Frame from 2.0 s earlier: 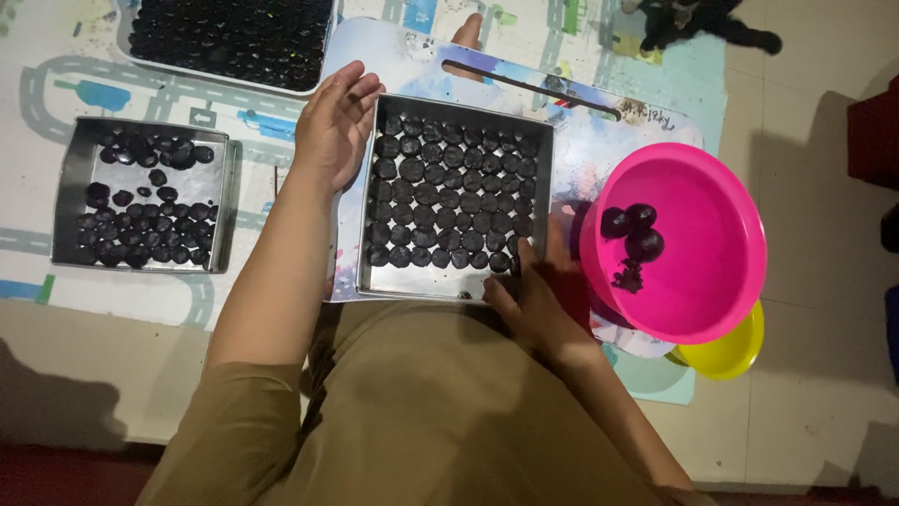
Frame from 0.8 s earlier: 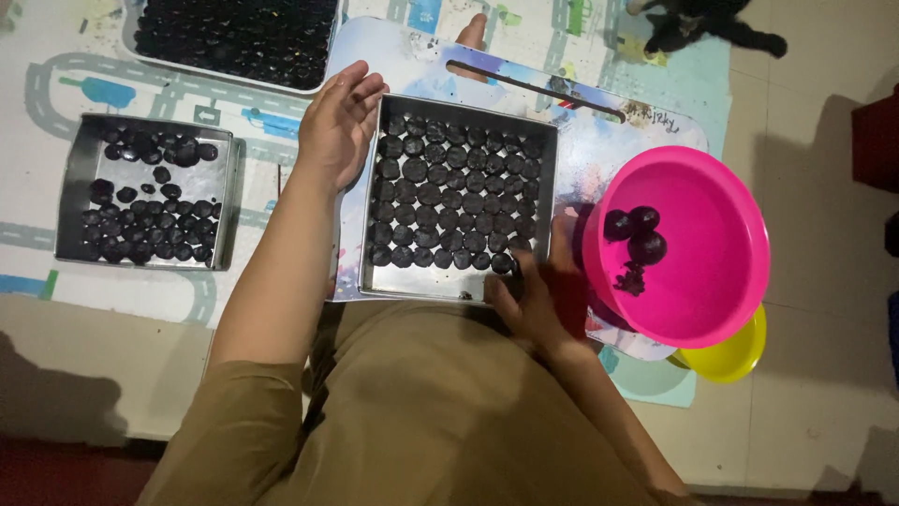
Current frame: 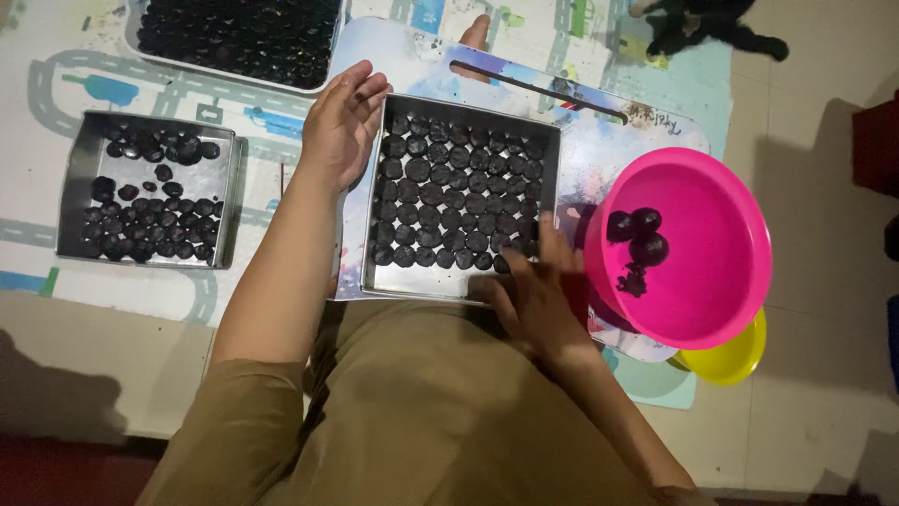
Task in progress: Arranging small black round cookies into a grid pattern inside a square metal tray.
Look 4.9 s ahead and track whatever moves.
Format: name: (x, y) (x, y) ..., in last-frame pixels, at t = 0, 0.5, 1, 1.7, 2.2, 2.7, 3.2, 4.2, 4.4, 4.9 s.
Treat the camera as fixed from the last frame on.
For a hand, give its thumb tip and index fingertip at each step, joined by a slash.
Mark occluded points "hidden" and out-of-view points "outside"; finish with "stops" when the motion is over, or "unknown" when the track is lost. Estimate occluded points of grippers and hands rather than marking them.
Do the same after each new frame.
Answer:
right hand: (491, 291)/(484, 272) (478, 285)/(497, 242) (471, 281)/(495, 234) (477, 275)/(506, 238) (478, 275)/(501, 240) (475, 270)/(497, 251) (463, 273)/(480, 245) (458, 275)/(468, 244) (463, 276)/(469, 248) (464, 271)/(476, 253)

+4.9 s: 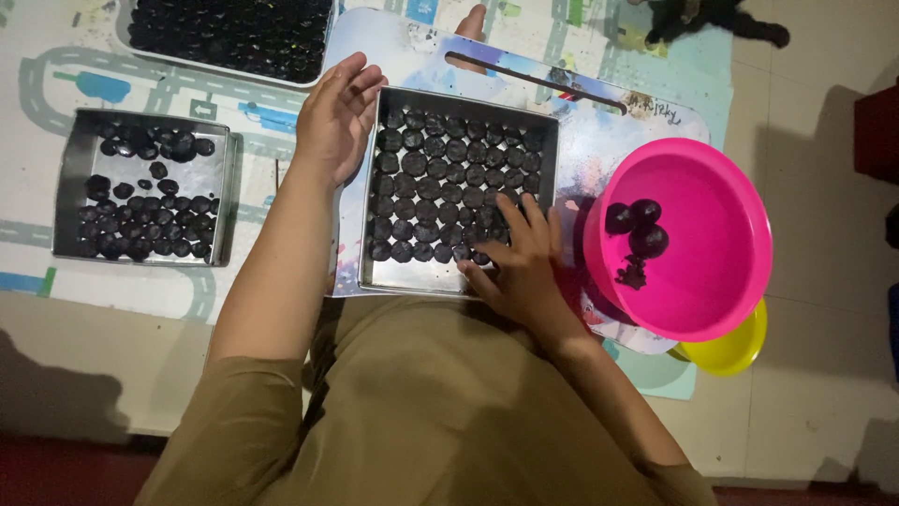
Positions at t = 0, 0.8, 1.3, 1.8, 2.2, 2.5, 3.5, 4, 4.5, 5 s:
right hand: (463, 267)/(476, 249) (462, 266)/(476, 238) (458, 270)/(471, 233) (441, 262)/(457, 243) (445, 259)/(460, 235) (443, 261)/(453, 226) (439, 264)/(445, 239) (447, 260)/(455, 246) (452, 252)/(457, 235) (449, 260)/(454, 237)

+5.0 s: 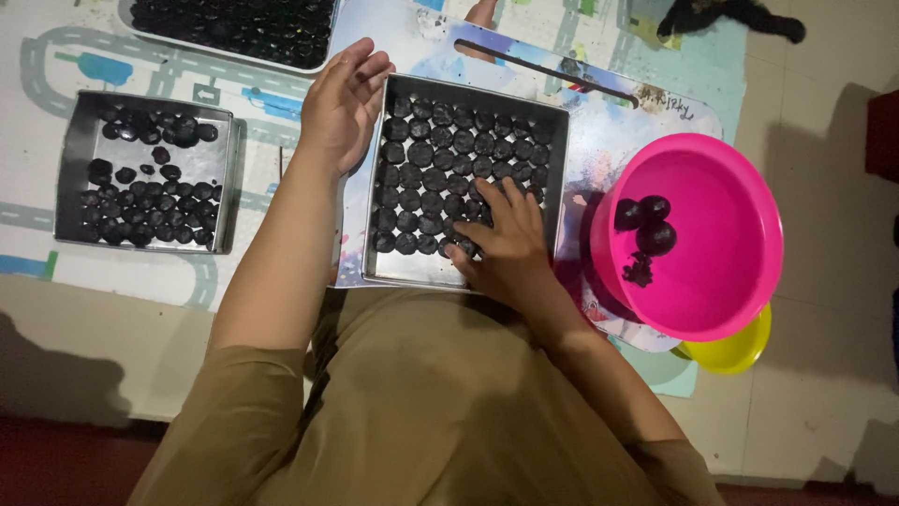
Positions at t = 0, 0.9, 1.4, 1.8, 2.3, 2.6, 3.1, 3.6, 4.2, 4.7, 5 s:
right hand: (454, 253)/(459, 229) (429, 256)/(433, 234) (424, 258)/(426, 229) (425, 252)/(428, 218) (433, 251)/(436, 217) (440, 247)/(442, 223) (460, 250)/(444, 232) (451, 246)/(442, 227) (429, 254)/(440, 216) (422, 258)/(428, 215) (424, 262)/(417, 228)

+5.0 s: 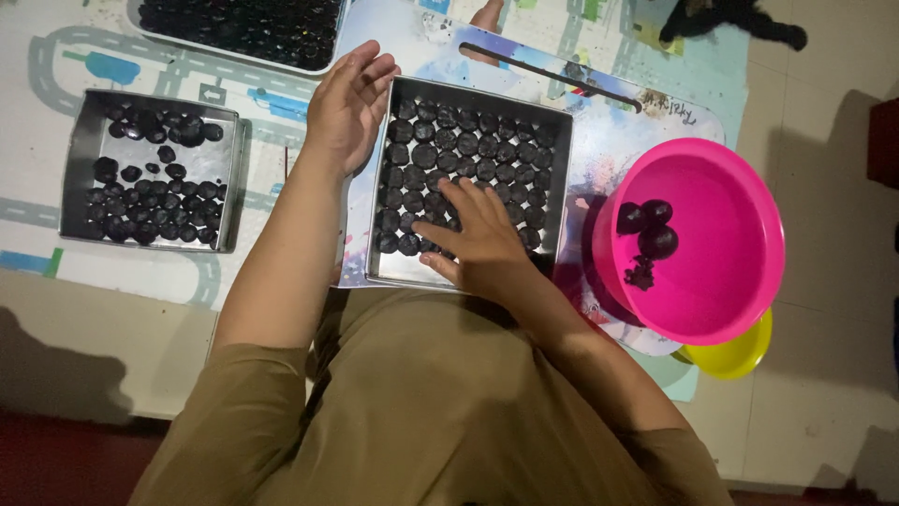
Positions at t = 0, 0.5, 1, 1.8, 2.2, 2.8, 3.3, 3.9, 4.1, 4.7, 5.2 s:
right hand: (427, 263)/(420, 229) (404, 256)/(410, 227) (407, 252)/(405, 219) (411, 245)/(413, 219) (414, 252)/(417, 228) (398, 257)/(390, 231) (392, 256)/(390, 223) (390, 255)/(386, 218) (392, 251)/(389, 218) (401, 249)/(395, 220) (404, 250)/(399, 210)

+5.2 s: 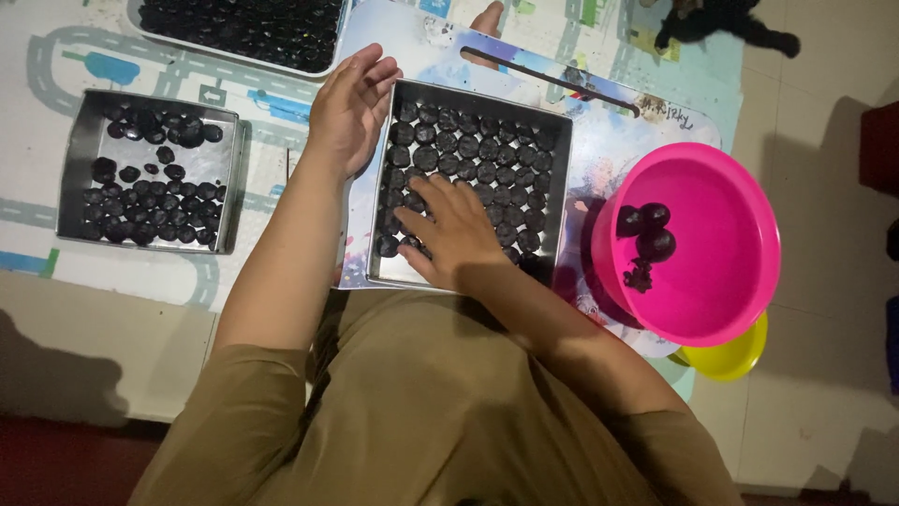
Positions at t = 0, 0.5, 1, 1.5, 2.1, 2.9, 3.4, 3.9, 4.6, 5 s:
right hand: (406, 251)/(401, 212) (394, 257)/(400, 229) (396, 259)/(397, 230) (429, 256)/(388, 242) (428, 253)/(383, 247) (410, 257)/(383, 255) (427, 261)/(396, 247) (427, 262)/(395, 253) (426, 256)/(394, 237) (422, 256)/(390, 254)

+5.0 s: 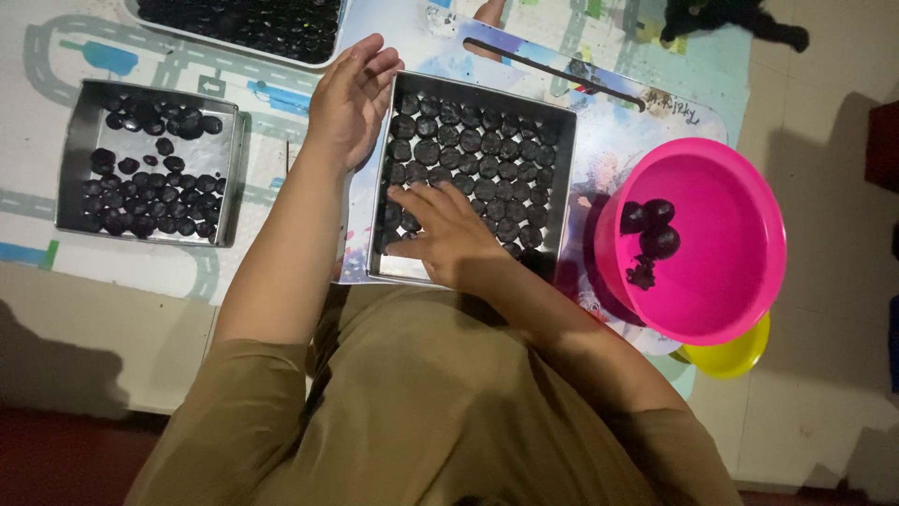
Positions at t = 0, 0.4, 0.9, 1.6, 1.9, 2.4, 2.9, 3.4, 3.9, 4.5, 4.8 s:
right hand: (424, 251)/(392, 249) (422, 249)/(390, 249) (423, 255)/(393, 240) (430, 253)/(385, 239) (423, 244)/(387, 229) (455, 254)/(427, 249) (444, 251)/(423, 243) (433, 252)/(412, 237) (435, 258)/(409, 242) (443, 263)/(415, 252) (444, 260)/(421, 254)

